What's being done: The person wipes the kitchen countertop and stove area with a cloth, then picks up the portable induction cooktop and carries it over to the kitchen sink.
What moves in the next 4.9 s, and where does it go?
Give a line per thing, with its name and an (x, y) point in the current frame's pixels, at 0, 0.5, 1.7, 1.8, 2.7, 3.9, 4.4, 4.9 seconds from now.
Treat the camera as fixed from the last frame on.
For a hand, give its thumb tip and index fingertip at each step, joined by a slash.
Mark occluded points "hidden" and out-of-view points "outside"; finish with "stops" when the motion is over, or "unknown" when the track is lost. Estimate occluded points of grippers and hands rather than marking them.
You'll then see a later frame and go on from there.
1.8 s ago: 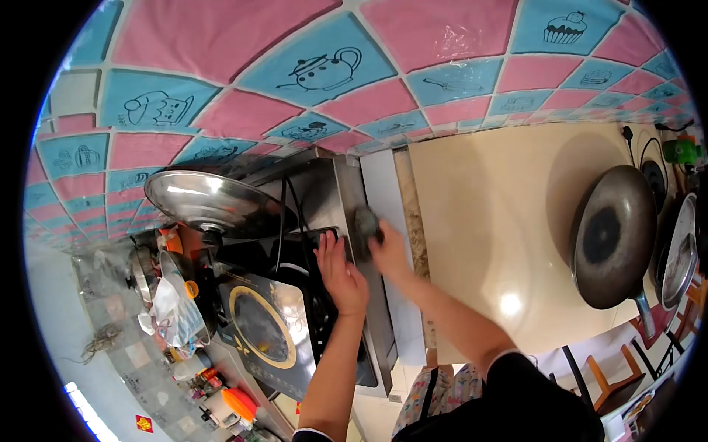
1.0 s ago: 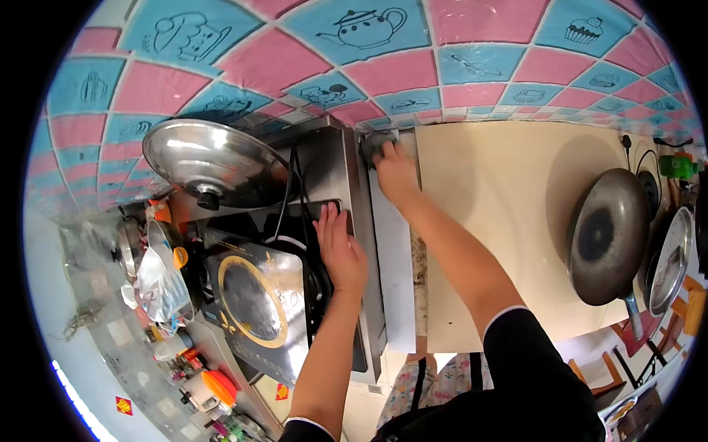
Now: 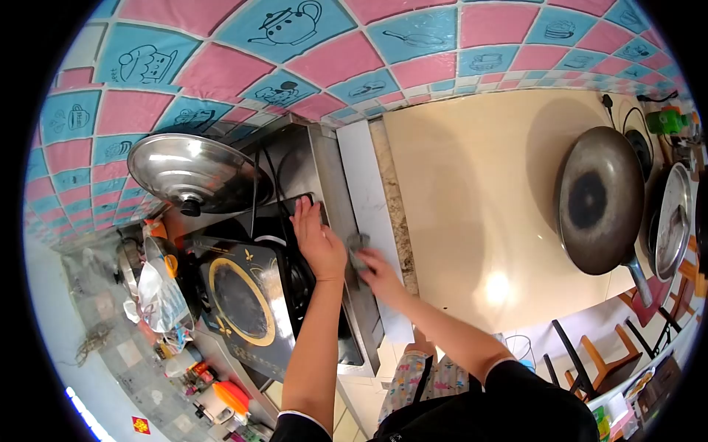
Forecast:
gray-green cleaning cloth: (358, 250) (362, 266) (370, 348) (363, 330) (374, 340) (429, 337) (432, 308) (448, 286)
left hand: (320, 225)/(319, 203) (321, 228)/(318, 204) (343, 367)/(343, 357) (344, 368)/(343, 358) unknown
right hand: (363, 273)/(354, 253) (364, 258)/(359, 242) (372, 354)/(371, 343) (366, 339)/(367, 329) (370, 348)/(373, 336) (442, 344)/(430, 340) (449, 317)/(441, 310) (463, 303)/(454, 293)

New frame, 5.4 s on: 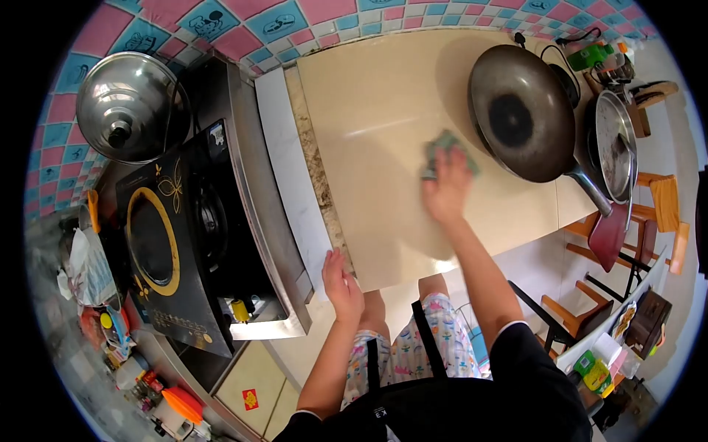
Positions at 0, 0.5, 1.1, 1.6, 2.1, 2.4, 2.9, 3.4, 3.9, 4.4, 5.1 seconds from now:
gray-green cleaning cloth: (447, 154) (463, 181) (410, 57) (388, 69) (320, 94) (311, 81) (269, 88) (289, 160) (313, 234) (347, 317) (449, 252)
left hand: (344, 274)/(345, 255) (367, 200)/(364, 174) (370, 199)/(366, 175) (371, 202)/(366, 177) (371, 198)/(367, 175) (370, 196)/(366, 177) (370, 196)/(365, 175) (381, 195)/(367, 178) (358, 319)/(359, 310) (340, 328)/(333, 319) (353, 291)/(351, 275)
right hand: (428, 188)/(439, 158) (449, 197)/(457, 175) (396, 66)/(414, 48) (369, 85)/(381, 60) (318, 101)/(305, 87) (318, 93)/(302, 81) (265, 107)/(257, 91) (283, 191)/(271, 160) (310, 264)/(295, 230) (359, 311)/(346, 312) (440, 275)/(435, 250)

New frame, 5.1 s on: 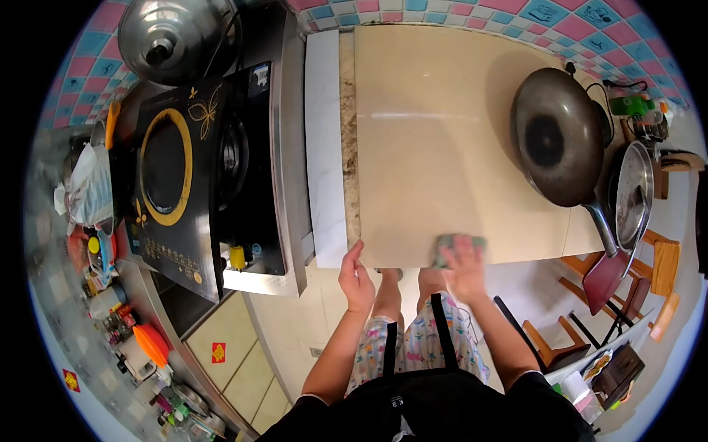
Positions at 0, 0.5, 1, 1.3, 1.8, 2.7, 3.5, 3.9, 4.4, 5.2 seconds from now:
gray-green cleaning cloth: (457, 249) (413, 230) (435, 246) (462, 122) (449, 191) (382, 68) (429, 214) (330, 198) (398, 211) (340, 262)
left hand: (356, 263)/(359, 246) (380, 219)/(381, 196) (391, 202)/(398, 180) (392, 199)/(397, 181) (391, 199)/(397, 181) (394, 199)/(397, 182) (336, 318)/(336, 303) (332, 309)/(327, 292) (332, 315)/(333, 302) (260, 324)/(257, 307)
right hand: (443, 269)/(444, 243) (412, 247)/(409, 219) (425, 257)/(437, 233) (448, 137)/(455, 113) (433, 206)/(438, 177) (374, 85)/(369, 61) (409, 244)/(407, 215) (341, 223)/(322, 208) (400, 246)/(383, 233) (366, 238)/(333, 225)

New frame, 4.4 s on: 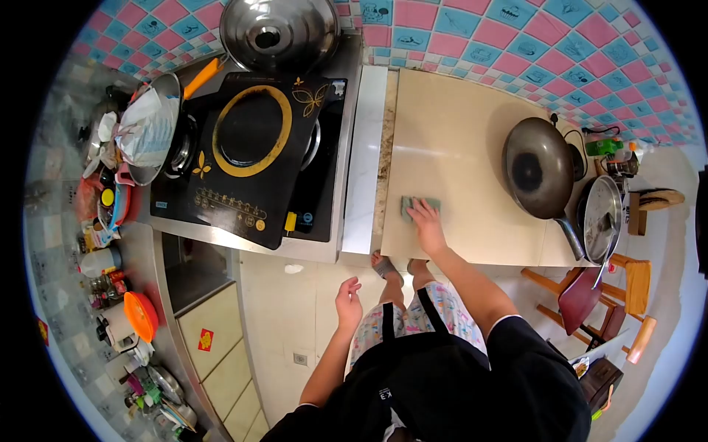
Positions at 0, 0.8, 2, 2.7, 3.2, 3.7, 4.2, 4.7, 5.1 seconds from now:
gray-green cleaning cloth: (418, 208) (403, 212) (251, 156) (336, 145) (364, 168) (381, 211) (348, 293) (287, 411) (260, 425)
black and gold portable induction cooktop: (247, 151) (247, 151) (249, 155) (265, 154) (272, 171) (276, 201) (253, 299) (244, 399) (248, 423)
left hand: (352, 290)/(355, 279) (310, 272)/(311, 258) (222, 215)/(226, 215) (220, 221)/(223, 215) (229, 247)/(233, 241) (232, 273)/(243, 262) (239, 365)/(243, 345) (259, 434)/(257, 421) outside/(267, 434)
right hand: (416, 235)/(405, 223) (425, 194)/(401, 189) (264, 167)/(250, 146) (318, 121)/(320, 123) (346, 133)/(340, 136) (370, 174)/(358, 172) (324, 275)/(319, 254) (263, 411)/(254, 393) (246, 427)/(240, 416)

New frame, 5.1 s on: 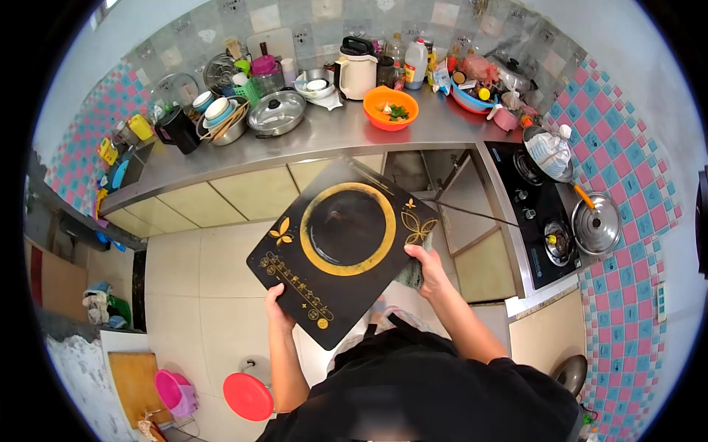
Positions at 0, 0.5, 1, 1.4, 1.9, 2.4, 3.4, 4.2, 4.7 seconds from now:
gray-green cleaning cloth: (412, 271) (379, 219) (280, 226) (178, 236) (129, 216) (115, 202) (145, 178) (139, 172) (150, 172)
black and gold portable induction cooktop: (337, 245) (314, 199) (234, 214) (155, 249) (110, 241) (101, 223) (132, 179) (130, 173) (128, 163)
small crumpled white tissue: hidden hidden hidden hidden hidden hidden hidden (121, 196) (158, 168)
left hand: (280, 285)/(292, 274) (260, 228)/(271, 221) (188, 247)/(201, 242) (134, 288)/(140, 281) (97, 271)/(100, 268) (87, 242)/(91, 240) (115, 186)/(116, 189) (118, 179)/(119, 186) (144, 156)/(148, 160)
right hand: (407, 249)/(405, 239) (374, 196)/(373, 192) (274, 203)/(271, 202) (168, 219)/(170, 220) (123, 206)/(124, 210) (110, 194)/(111, 198) (139, 174)/(148, 176) (136, 173)/(140, 171) (150, 165)/(154, 168)

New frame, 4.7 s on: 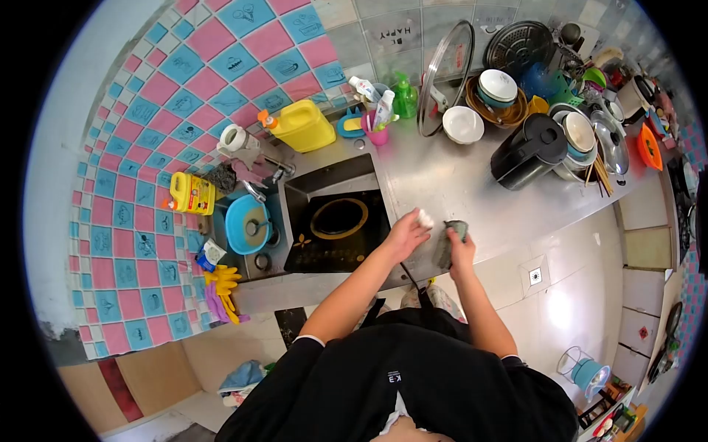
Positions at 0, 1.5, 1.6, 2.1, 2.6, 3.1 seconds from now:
gray-green cleaning cloth: (449, 243) (398, 288) (400, 288) (387, 306) (358, 350) (413, 417)
black and gold portable induction cooktop: (337, 230) (316, 251) (316, 254) (321, 294) (298, 340) (323, 377)
small crumpled white tissue: (425, 219) (452, 202) (452, 202) (452, 202) (452, 202) hidden
left hand: (413, 212)/(422, 216) (284, 278)/(280, 270) (285, 284)/(281, 274) (312, 318)/(302, 302) (312, 359)/(301, 338) (257, 331)/(287, 324)
right hand: (450, 229)/(449, 230) (394, 261)/(384, 267) (398, 257)/(385, 264) (386, 279)/(372, 280) (347, 335)/(343, 323) (398, 409)/(392, 380)

